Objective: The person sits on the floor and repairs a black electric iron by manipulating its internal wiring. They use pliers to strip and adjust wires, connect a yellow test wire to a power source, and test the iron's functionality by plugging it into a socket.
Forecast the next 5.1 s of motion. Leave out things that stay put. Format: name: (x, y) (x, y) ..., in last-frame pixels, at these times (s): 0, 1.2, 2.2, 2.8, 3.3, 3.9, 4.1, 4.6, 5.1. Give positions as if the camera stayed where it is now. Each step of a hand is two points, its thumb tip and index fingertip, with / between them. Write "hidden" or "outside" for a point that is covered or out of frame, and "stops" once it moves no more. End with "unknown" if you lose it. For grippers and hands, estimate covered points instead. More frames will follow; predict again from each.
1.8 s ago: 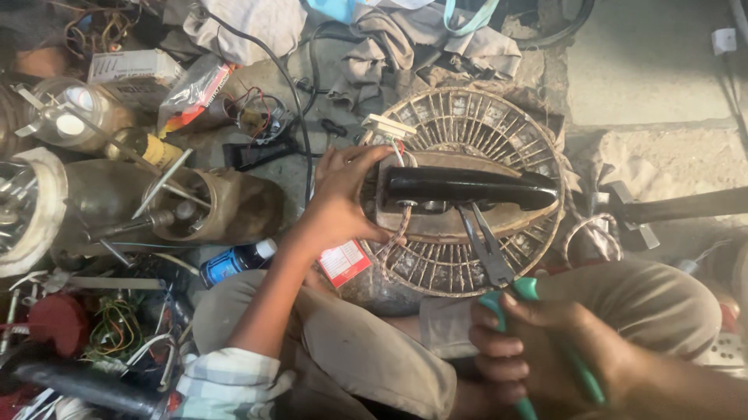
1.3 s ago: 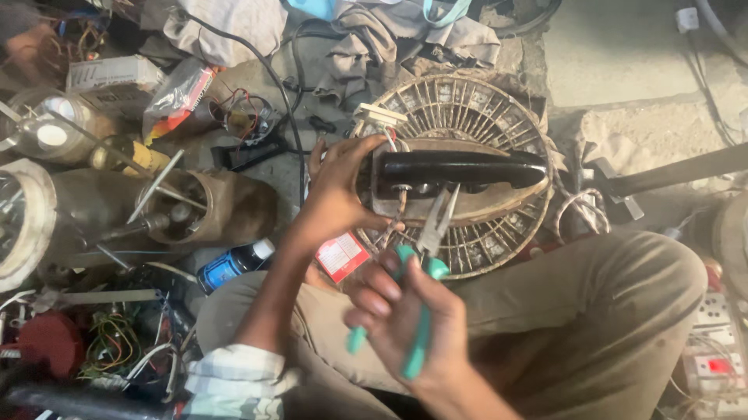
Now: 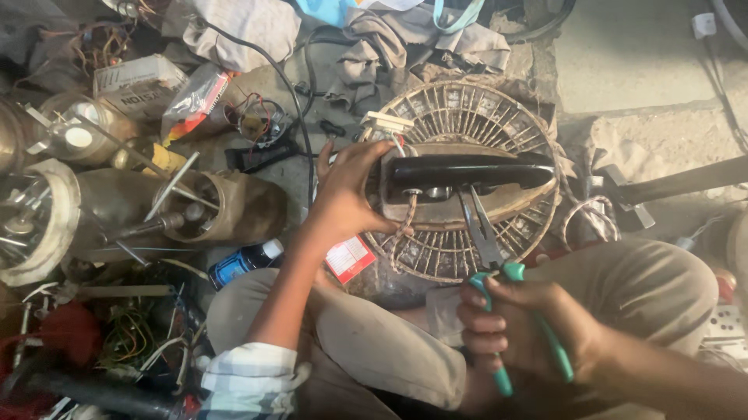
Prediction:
green-handled long-nose pliers: (493, 268) outside stops
braided power cord with plug: (590, 222) (590, 222) (590, 222) (414, 229) (466, 265) (488, 256) (511, 241) (518, 259) (529, 272)
small white switch: (388, 123) (388, 123) (388, 123) (388, 123) (388, 123) (388, 123) (388, 123) (394, 119) (390, 107)
left hand: (399, 234)/(389, 143) (404, 233)/(397, 145) (390, 233)/(376, 148) (433, 279)/(406, 259) (404, 284)/(421, 294) (378, 265)/(396, 266) (393, 268)/(404, 263) (377, 102)/(367, 127) (381, 127)/(381, 91)
right hand: (493, 278)/(486, 305) (580, 336)/(589, 312) (551, 208)/(564, 180) (512, 332)/(514, 323) (589, 281)/(527, 264) (695, 239)/(681, 230) (727, 174)/outside (589, 206)/(596, 181) (585, 209)/(588, 189)

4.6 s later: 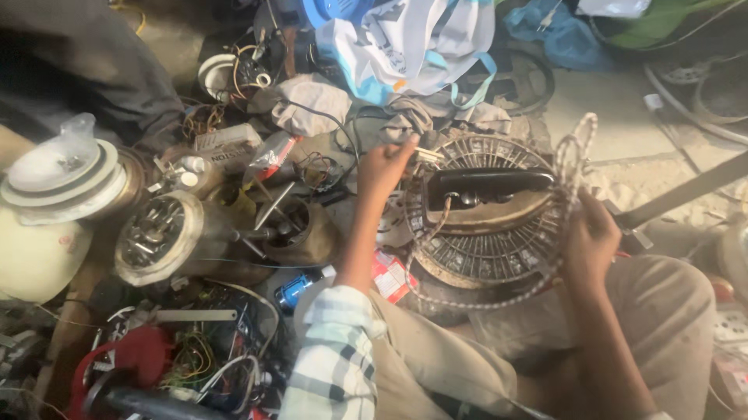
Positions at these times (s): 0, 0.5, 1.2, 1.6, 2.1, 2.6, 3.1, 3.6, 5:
braided power cord with plug: (538, 286) (545, 284) (553, 275) (560, 269) (558, 267) (575, 282) (607, 349) (582, 326) (396, 335)
small white switch: (425, 154) (425, 140) (427, 140) (424, 141) (428, 140) (422, 144) (453, 158) stops
left hand: (413, 143)/(404, 164) (419, 155)/(418, 132) (419, 157)/(417, 132) (417, 159)/(417, 134) (418, 166)/(420, 133) (410, 166)/(411, 136) (424, 191)/(418, 184) (621, 289)/(582, 258) (404, 292)/(393, 288)
right hand: (580, 208)/(582, 191) (576, 207)/(576, 193) (574, 208)/(577, 193) (585, 204)/(579, 202) (576, 200)/(565, 204) (650, 208)/(655, 197) (736, 292)/(725, 276) (627, 330)/(619, 316) outside

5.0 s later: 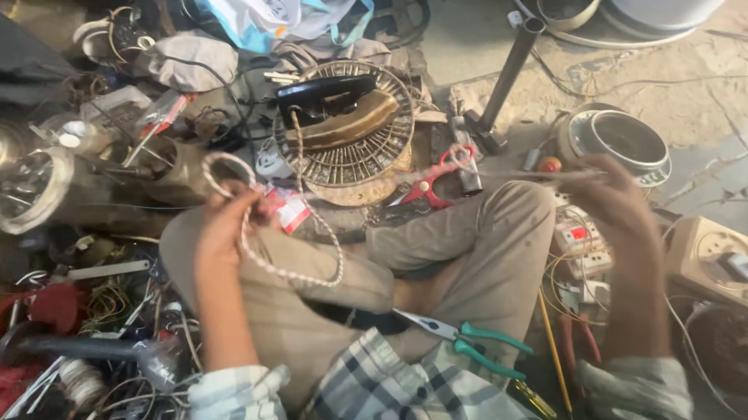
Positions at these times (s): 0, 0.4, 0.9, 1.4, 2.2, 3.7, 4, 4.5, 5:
braided power cord with plug: (263, 233) (274, 194) (266, 218) (298, 200) (271, 209) (335, 217) (338, 213) (332, 204) (327, 184)
left hand: (260, 194)/(250, 192) (224, 172)/(219, 145) (223, 188)/(224, 169) (238, 143)/(227, 109) (313, 198)/(305, 198) (424, 200)/(421, 191) (420, 194)/(418, 192) (421, 190)/(423, 184) (411, 188)/(415, 179)
right hand: (570, 176)/(566, 162) (437, 221)/(429, 207) (439, 160)/(435, 149) (437, 189)/(440, 181) (439, 208)/(434, 185) (471, 259)/(471, 248) (466, 224)/(470, 192) (443, 200)/(438, 185) (441, 177)/(442, 193)

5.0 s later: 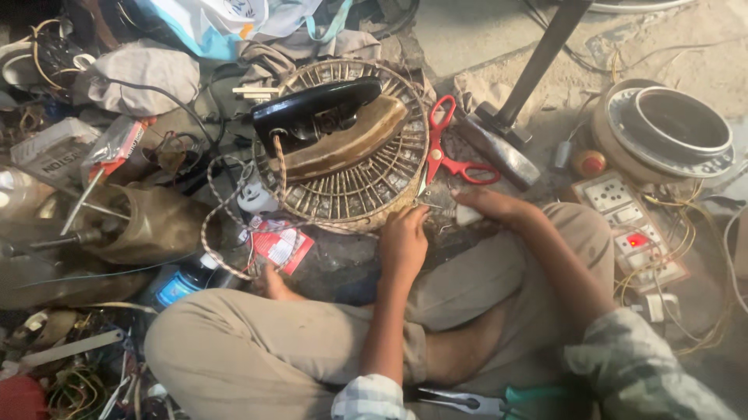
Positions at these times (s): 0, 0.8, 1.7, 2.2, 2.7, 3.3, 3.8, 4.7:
braided power cord with plug: (321, 224) (320, 216) (237, 203) stops
left hand: (423, 218)/(426, 205) (433, 228)/(416, 209) (436, 286)/(388, 237) (438, 286)/(390, 239) (441, 355)/(443, 318) outside/(345, 393) outside (433, 284)/(439, 299)
right hand: (454, 195)/(456, 211) (466, 196)/(466, 163) (476, 220)/(487, 168) (470, 215)/(484, 165) (471, 217)/(483, 168) (349, 171)/(347, 123) (400, 236)/(401, 181) (611, 262)/(605, 266)

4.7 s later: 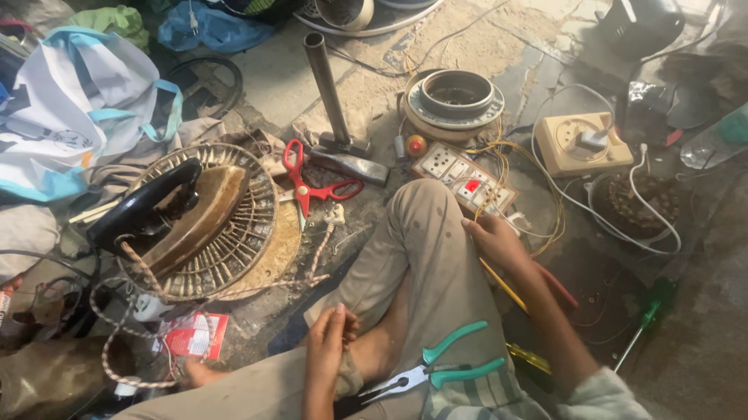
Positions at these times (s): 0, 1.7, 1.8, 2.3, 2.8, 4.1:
yellow test wire: (514, 198) (506, 193) (507, 197) (513, 225) (477, 248) (469, 229)
left hand: (338, 309)/(352, 320) (368, 299)/(372, 296) (410, 286)/(412, 273) (447, 219)/(458, 218) (417, 241)/(433, 238) (468, 258)/(477, 249)
right hand: (470, 222)/(472, 228) (511, 242)/(513, 223) (499, 236)/(499, 212) (502, 240)/(508, 213) (531, 169)/(539, 170) (465, 178)/(466, 174)

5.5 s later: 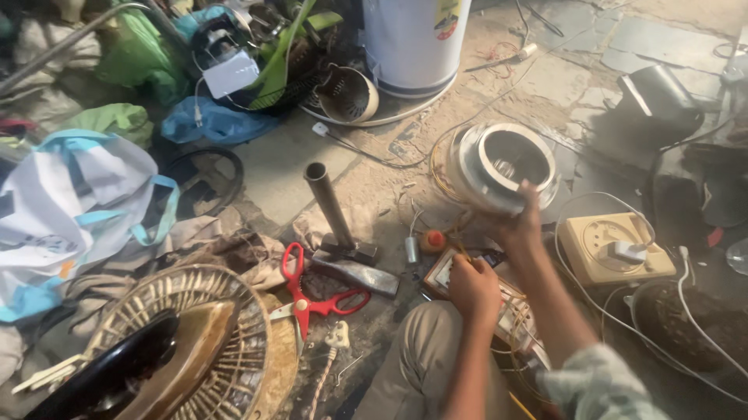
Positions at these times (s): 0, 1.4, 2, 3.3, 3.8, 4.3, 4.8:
yellow test wire: (467, 259) (485, 209) outside outside outside outside outside
round metal appliance housing: (500, 167) (527, 157) stops
left hand: (478, 260)/(472, 264) (479, 265)/(483, 263) (340, 365)/(341, 337) outside outside outside outside
right hand: (526, 186)/(504, 189) (513, 217)/(513, 223) outside outside outside/(646, 414) (675, 375)/(687, 368) (658, 410)/(676, 379)

